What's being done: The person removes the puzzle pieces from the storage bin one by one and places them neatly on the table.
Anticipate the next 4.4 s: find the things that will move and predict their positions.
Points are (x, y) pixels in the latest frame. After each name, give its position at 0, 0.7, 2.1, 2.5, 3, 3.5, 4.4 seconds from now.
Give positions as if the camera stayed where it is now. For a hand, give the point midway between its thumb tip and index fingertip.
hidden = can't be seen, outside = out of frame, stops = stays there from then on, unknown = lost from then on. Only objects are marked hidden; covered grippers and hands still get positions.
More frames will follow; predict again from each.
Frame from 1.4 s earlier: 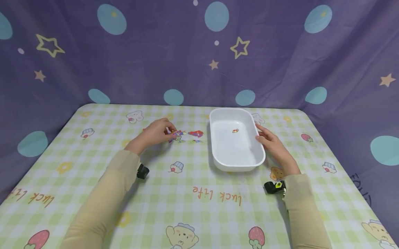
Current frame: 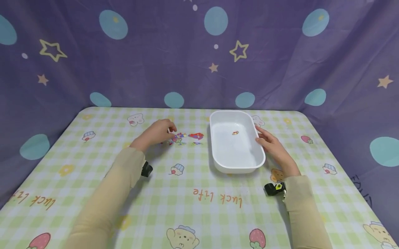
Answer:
left hand: (172, 133) (204, 124) (231, 136) (231, 137) (228, 137) (227, 138) (227, 133)

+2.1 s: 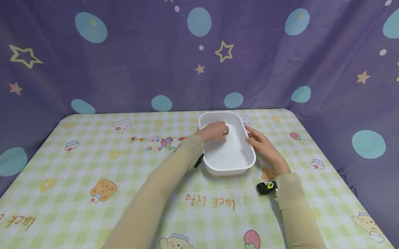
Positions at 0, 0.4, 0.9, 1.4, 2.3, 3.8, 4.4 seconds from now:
small orange-red puzzle piece: (226, 133) (226, 133) hidden hidden (220, 131) (172, 130) (140, 138)
left hand: (220, 137) (220, 138) (218, 138) (217, 139) (216, 135) (174, 134) (144, 141)

